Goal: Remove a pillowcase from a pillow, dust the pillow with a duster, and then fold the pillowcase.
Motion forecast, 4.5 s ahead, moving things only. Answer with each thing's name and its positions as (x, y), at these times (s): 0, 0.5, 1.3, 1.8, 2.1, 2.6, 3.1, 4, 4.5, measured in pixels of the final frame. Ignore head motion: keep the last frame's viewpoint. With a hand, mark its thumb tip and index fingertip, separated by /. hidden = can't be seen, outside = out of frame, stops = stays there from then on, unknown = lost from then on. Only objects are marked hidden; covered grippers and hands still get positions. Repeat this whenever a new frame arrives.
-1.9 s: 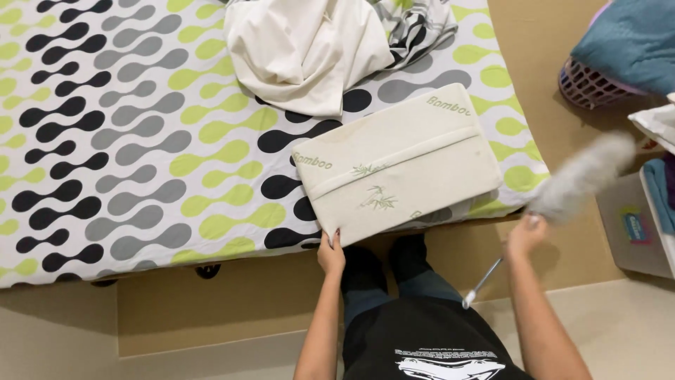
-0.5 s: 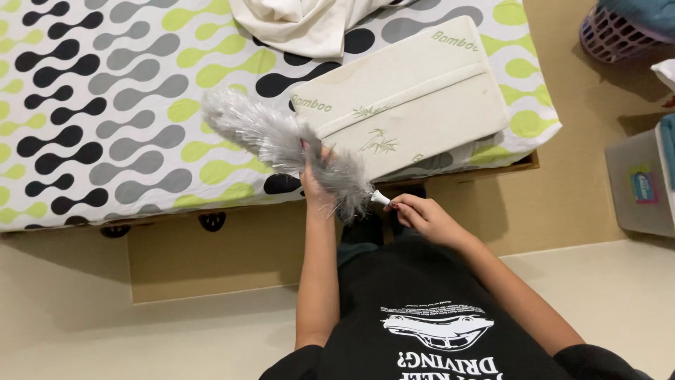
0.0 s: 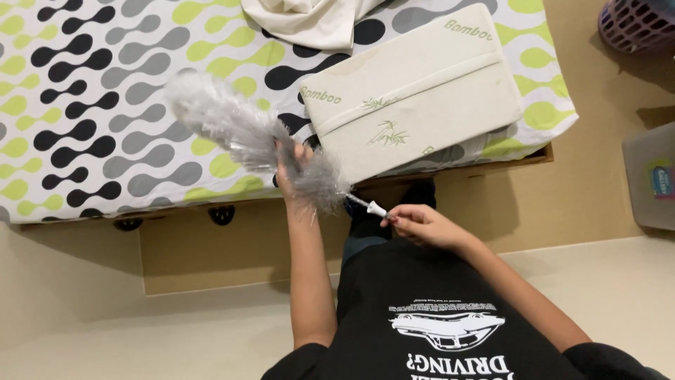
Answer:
cream Bamboo foam pillow: (410, 93) (410, 93) (410, 93) (410, 93) (410, 93) (410, 93) (392, 98) (393, 98) (374, 96)
gray fluffy duster with handle: (276, 151) (291, 138) (278, 177) (297, 193) (348, 184) (463, 166) (352, 219) (360, 218) (461, 140)
left hand: (279, 145)/(293, 146) (306, 145)/(318, 152) (281, 177)/(293, 169) (319, 191)/(333, 189) (361, 194)/(377, 183) (335, 213)/(346, 215) (326, 199)/(343, 199) (326, 209)/(340, 208) (328, 193)/(334, 199)
right hand: (394, 224)/(385, 231) (382, 213)/(374, 225) (377, 235)/(375, 227) (397, 235)/(387, 238) (389, 193)/(393, 188) (498, 190)/(498, 198) (394, 231)/(398, 225) (409, 231)/(407, 220) (452, 178)/(458, 188)

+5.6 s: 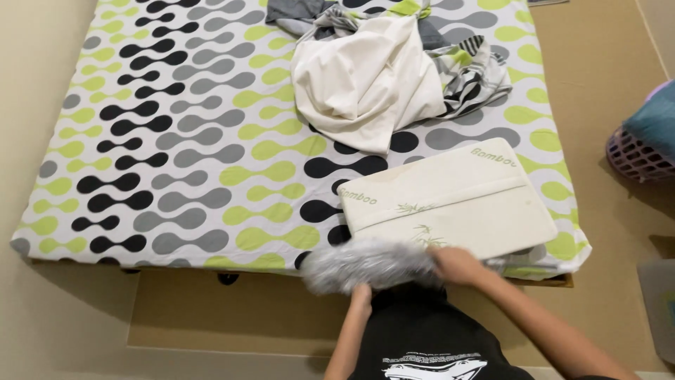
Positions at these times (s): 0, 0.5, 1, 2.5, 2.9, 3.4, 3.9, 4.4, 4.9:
cream Bamboo foam pillow: (448, 207) (462, 219) (455, 208) (434, 210) (432, 212) (432, 221) (398, 270) (398, 271) (387, 278)
gray fluffy duster with handle: (390, 266) (380, 273) (464, 231) (398, 282) (509, 218) (516, 206) (340, 276) (405, 226) (515, 238)
left hand: (362, 266)/(366, 263) (360, 272)/(380, 271) (376, 254)/(389, 261) (357, 260)/(372, 259) (377, 262)/(380, 262) (385, 282)/(386, 277) (324, 315)/(328, 306) (337, 314)/(340, 313) (327, 309)/(333, 302)
right hand: (438, 264)/(435, 252) (426, 278)/(427, 274) (478, 284)/(481, 285) (448, 305)/(441, 289) (498, 256)/(505, 259) (511, 235)/(517, 245) (394, 286)/(389, 274) (420, 269)/(423, 269) (491, 265)/(494, 270)

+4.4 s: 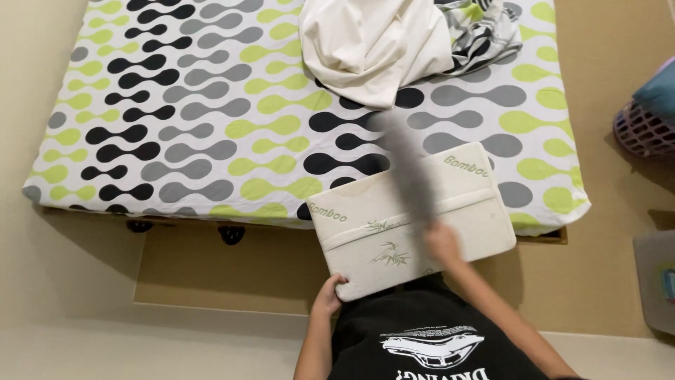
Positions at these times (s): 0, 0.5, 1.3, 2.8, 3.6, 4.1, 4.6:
cream Bamboo foam pillow: (411, 220) (405, 217) (413, 208) (420, 200) (499, 111) (410, 170) (397, 170)
gray fluffy duster with handle: (416, 190) (526, 206) (426, 188) (389, 258) (606, 188) (493, 198) (499, 206)
left hand: (342, 275)/(345, 275) (333, 267)/(339, 262) (324, 257)/(337, 251) (354, 238)/(344, 247) (379, 149)/(387, 131) (342, 216)/(346, 215) (332, 247)/(358, 245)
right hand: (428, 232)/(431, 233) (500, 232)/(502, 238) (427, 226)/(432, 226) (445, 264)/(441, 252) (576, 233)/(577, 242) (492, 241)/(495, 242) (505, 247)/(507, 248)

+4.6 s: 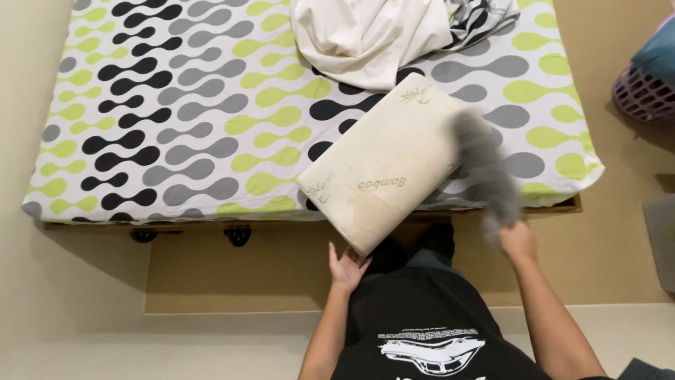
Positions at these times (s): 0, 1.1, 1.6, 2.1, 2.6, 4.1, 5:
cream Bamboo foam pillow: (388, 161) (400, 167) (401, 173) (389, 187) (381, 176) (388, 186) (371, 189)
gray fluffy duster with handle: (493, 188) (379, 239) (432, 163) (484, 138) (394, 167) (359, 249) (440, 200)
left hand: (331, 244)/(357, 240) (352, 241)/(360, 246) (348, 245)/(364, 244) (344, 252)/(345, 254) (333, 254)/(334, 251) (341, 248)/(349, 243) (320, 239)/(336, 234)
right hand: (503, 227)/(505, 229) (431, 252)/(429, 242) (447, 212)/(446, 203) (483, 176)/(486, 157) (425, 196)/(421, 180) (412, 248)/(390, 232) (471, 242)/(470, 225)

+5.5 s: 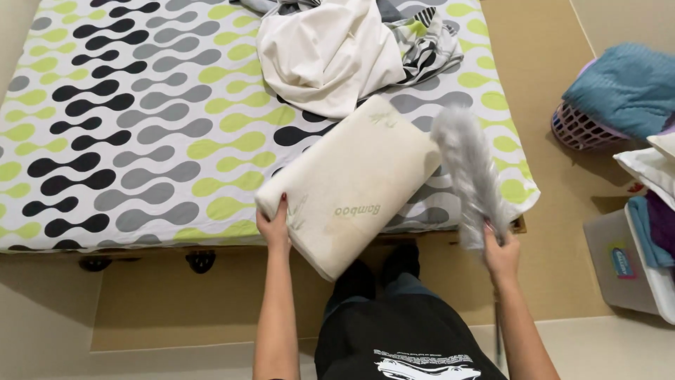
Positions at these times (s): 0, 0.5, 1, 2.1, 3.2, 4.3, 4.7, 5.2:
cream Bamboo foam pillow: (351, 186) (397, 180) (384, 151) (386, 176) (360, 187) (363, 197) (348, 200) (364, 200)
gray fluffy duster with handle: (476, 190) (454, 150) (420, 209) (514, 198) (403, 215) (447, 220) (447, 184) (394, 283)
left hand: (283, 199)/(269, 201) (322, 216)/(299, 193) (313, 210)/(286, 192) (324, 237)/(295, 211) (311, 255)/(338, 254) (334, 265)/(346, 261) (331, 269)/(342, 267) (344, 277)/(355, 275)
right hand: (486, 228)/(483, 231) (464, 201)/(463, 183) (404, 224)/(399, 203) (502, 225)/(506, 233) (439, 239)/(429, 223) (456, 258)/(454, 242) (465, 211)/(460, 196) (420, 263)/(404, 251)

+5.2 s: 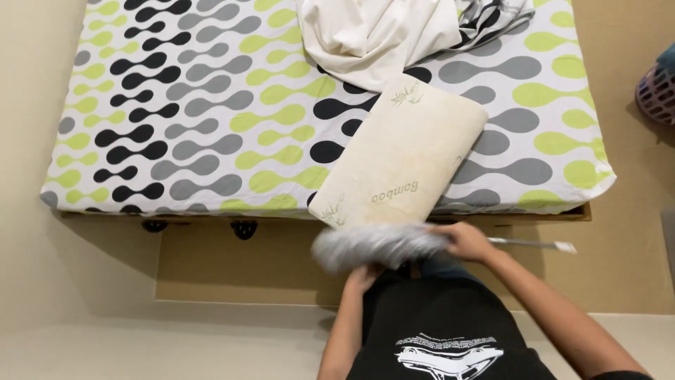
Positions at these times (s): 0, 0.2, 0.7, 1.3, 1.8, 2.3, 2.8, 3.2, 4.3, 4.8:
cream Bamboo foam pillow: (399, 166) (404, 167) (406, 192) (373, 208) (347, 213) (347, 182) (424, 145) (409, 189) outside outside
gray fluffy duster with handle: (399, 244) (542, 165) (341, 224) (473, 109) (423, 70) outside outside outside outside hidden
left hand: (372, 242)/(384, 242) (375, 238)/(384, 235) (359, 255)/(367, 252) (323, 262)/(342, 256) (311, 266)/(317, 267) (306, 230)/(297, 235) (334, 182)/(317, 159) (340, 156)/(330, 148) outside outside
right hand: (453, 234)/(436, 220) (545, 203)/(546, 201) (420, 250)/(396, 233) (499, 174)/(510, 162) (430, 155)/(446, 133) (437, 154)/(443, 151) (488, 175)/(464, 179) (493, 260)/(473, 262) outside outside

